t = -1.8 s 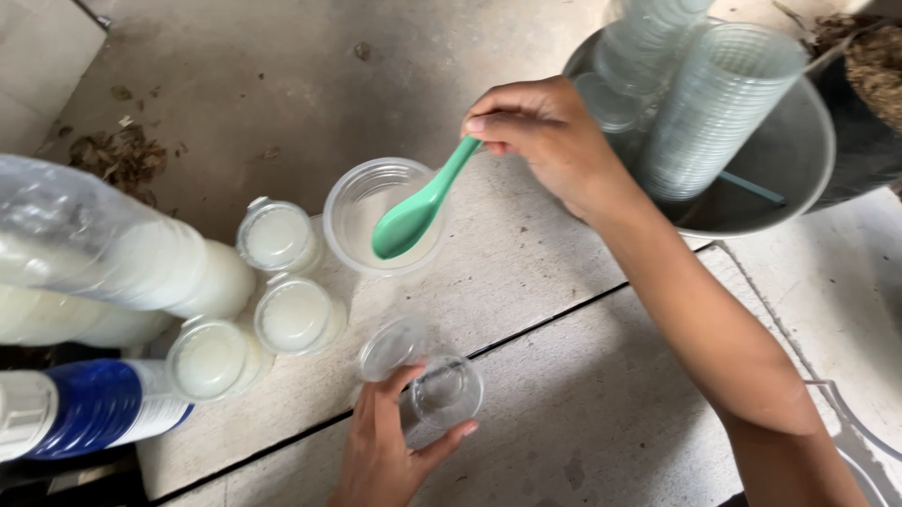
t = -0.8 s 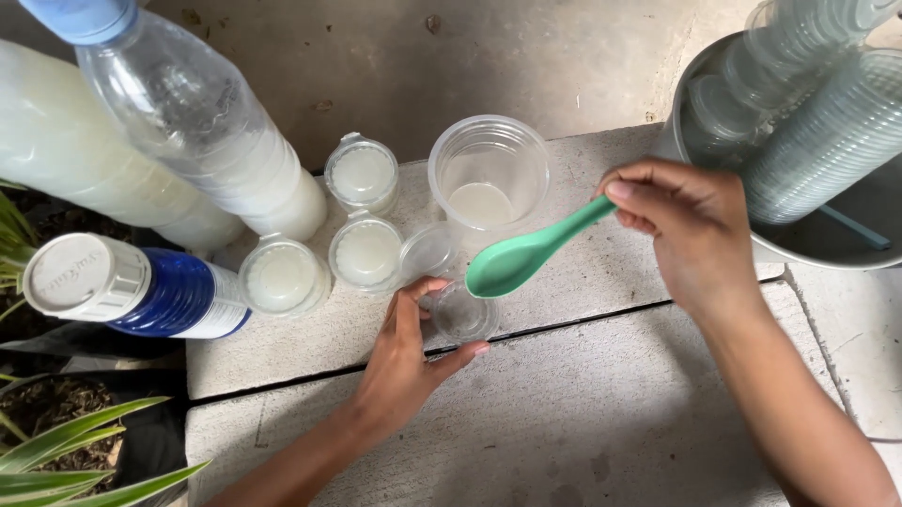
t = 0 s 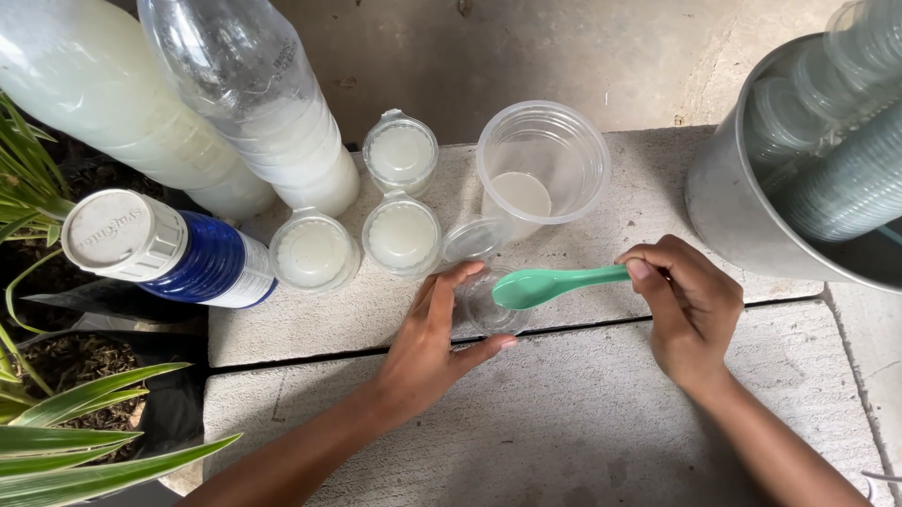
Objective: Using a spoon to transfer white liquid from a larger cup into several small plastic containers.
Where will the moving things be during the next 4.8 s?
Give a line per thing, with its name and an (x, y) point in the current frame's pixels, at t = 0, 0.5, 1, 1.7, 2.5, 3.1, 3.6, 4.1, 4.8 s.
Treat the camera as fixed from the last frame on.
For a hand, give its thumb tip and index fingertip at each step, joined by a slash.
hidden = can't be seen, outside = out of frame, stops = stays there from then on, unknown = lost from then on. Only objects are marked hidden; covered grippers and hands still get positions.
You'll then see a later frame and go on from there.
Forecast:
green plastic spoon: (558, 282) (542, 309) (678, 198) (547, 175) (624, 187) (610, 197) (627, 192) (651, 176) (664, 170)
small clear container with hinged lid: (496, 303) (494, 303) (494, 308) (495, 311) (503, 308) (513, 300) (509, 297) (509, 297) (517, 296)
large clear cup of white liquid: (538, 169) (538, 169) (538, 169) (538, 169) (615, 178) (623, 178) stops
left hand: (510, 343)/(476, 266) (510, 345)/(475, 265) (515, 348)/(478, 271) (515, 349)/(478, 277) (519, 349)/(488, 276) (529, 340)/(495, 259) (519, 341)/(487, 255) (519, 341)/(484, 254) (531, 339)/(499, 256)
right hand: (637, 262)/(621, 263) (601, 334)/(594, 333) (819, 178)/(815, 191) (565, 149)/(564, 138) (659, 162)/(640, 154) (635, 180)/(623, 177) (681, 144)/(665, 162) (734, 114)/(726, 142) (752, 109)/(738, 121)

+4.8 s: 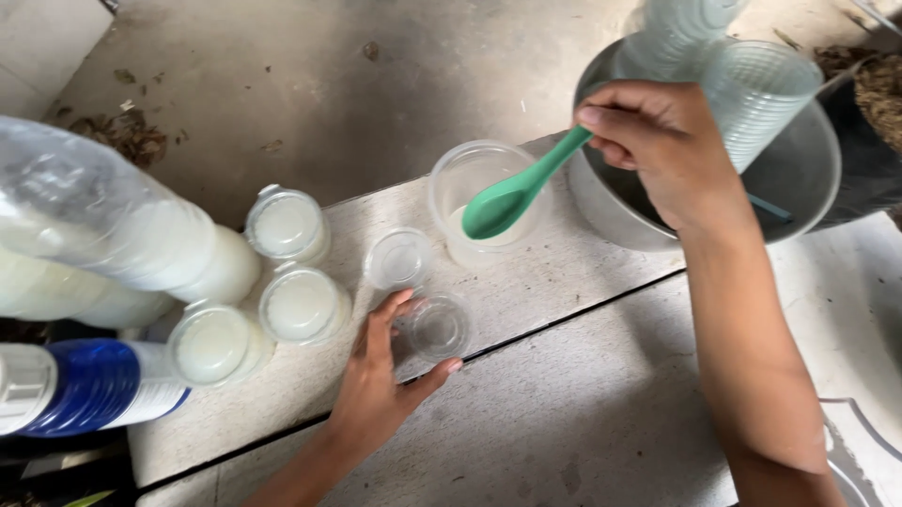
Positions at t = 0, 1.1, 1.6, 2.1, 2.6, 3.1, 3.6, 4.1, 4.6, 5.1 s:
green plastic spoon: (527, 183) (467, 307) (533, 213) (491, 189) (493, 210) (531, 171) (544, 162) (523, 227) (480, 265) (438, 292)
right hand: (580, 115)/(572, 127) (516, 277)/(508, 281) (635, 169)/(617, 166) (533, 157)/(522, 154) (515, 163)/(503, 170) (573, 98)/(562, 107) (585, 86)/(578, 99) (557, 137)/(541, 149) (508, 184)/(503, 191) (470, 243)/(455, 254)

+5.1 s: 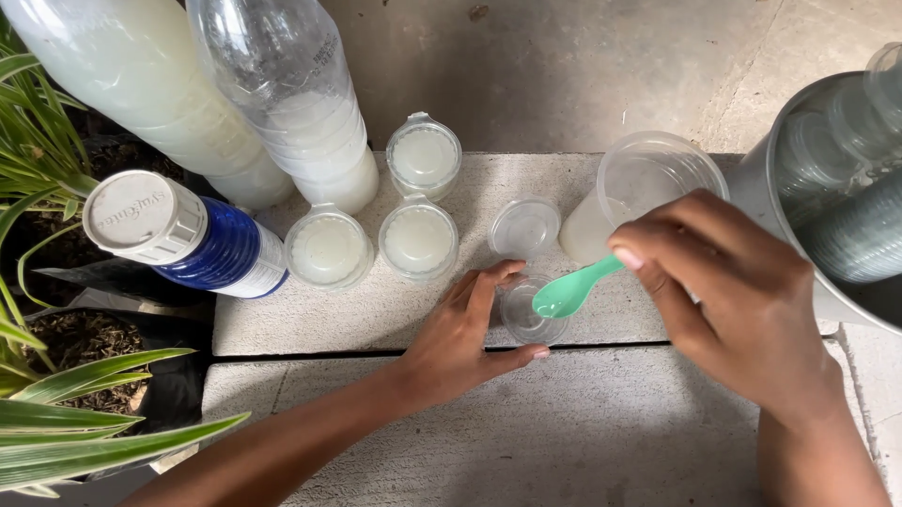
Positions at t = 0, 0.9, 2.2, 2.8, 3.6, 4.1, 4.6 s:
green plastic spoon: (581, 280) (717, 199) (683, 194) (703, 187) (634, 268) (605, 271) (583, 286)
right hand: (636, 241)/(617, 247) (874, 140)/(858, 149) (781, 133)/(755, 146) (801, 128)/(780, 136) (716, 188)/(692, 195) (679, 202)/(667, 217) (631, 251)/(619, 252)

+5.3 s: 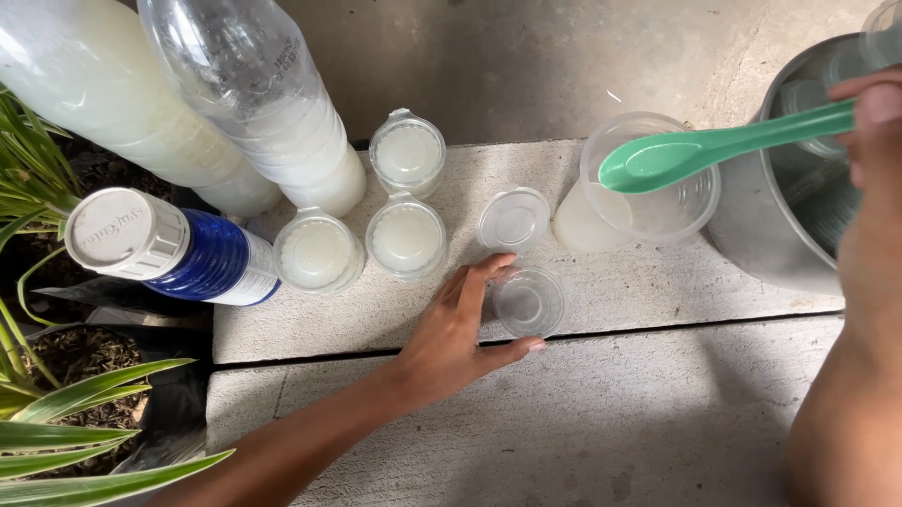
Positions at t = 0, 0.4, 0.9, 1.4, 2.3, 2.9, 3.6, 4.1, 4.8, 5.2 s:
green plastic spoon: (716, 145) (626, 184) (646, 193) (686, 173) (662, 221) (596, 263) (572, 277) (598, 235) (625, 192) (657, 182)
right hand: (886, 94)/(831, 110) (680, 164)/(663, 158) (712, 144)/(689, 148) (785, 106)/(760, 112) (760, 140)/(731, 146) (666, 193)/(654, 207) (619, 237)/(612, 246) unknown

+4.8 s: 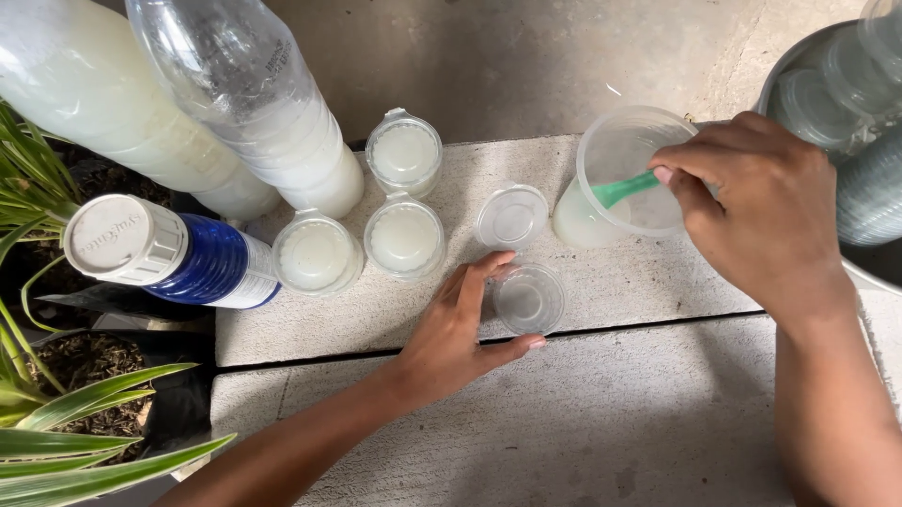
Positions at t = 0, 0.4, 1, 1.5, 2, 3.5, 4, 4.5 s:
green plastic spoon: (623, 187) (656, 176) (689, 163) (689, 179) (627, 247) hidden (628, 190) (664, 174)
right hand: (684, 163)/(654, 168) (747, 113)/(728, 118) (784, 98)/(764, 106) (786, 107)/(762, 118) (714, 161)/(693, 177) unknown

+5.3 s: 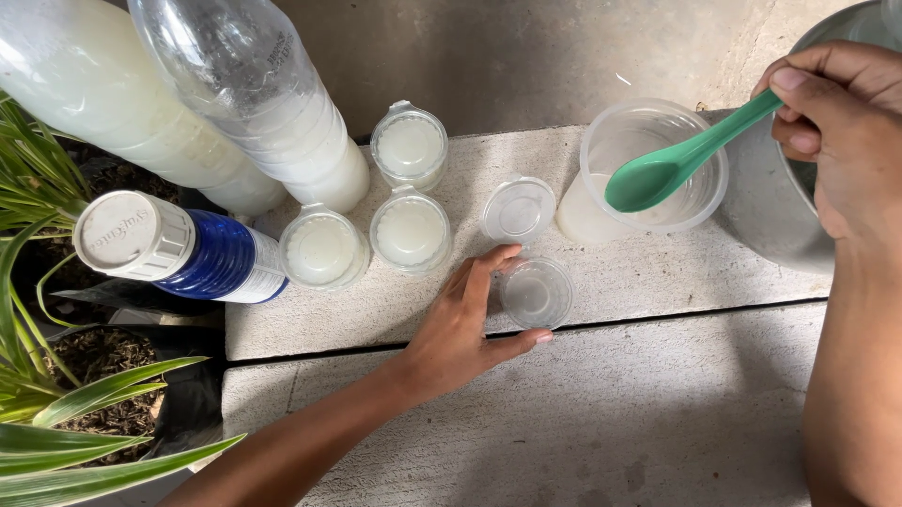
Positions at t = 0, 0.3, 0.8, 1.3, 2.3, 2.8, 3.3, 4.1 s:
green plastic spoon: (688, 155) (691, 151) (700, 148) (634, 226) (585, 250) (566, 272) (711, 156) (637, 185)
right hand: (778, 78)/(763, 92) (783, 76)/(767, 92) (796, 71)/(782, 86) (716, 130)/(694, 138) (651, 185)/(643, 204) (606, 247)/(594, 248) (793, 123)/(780, 107) (697, 129)/(675, 135)

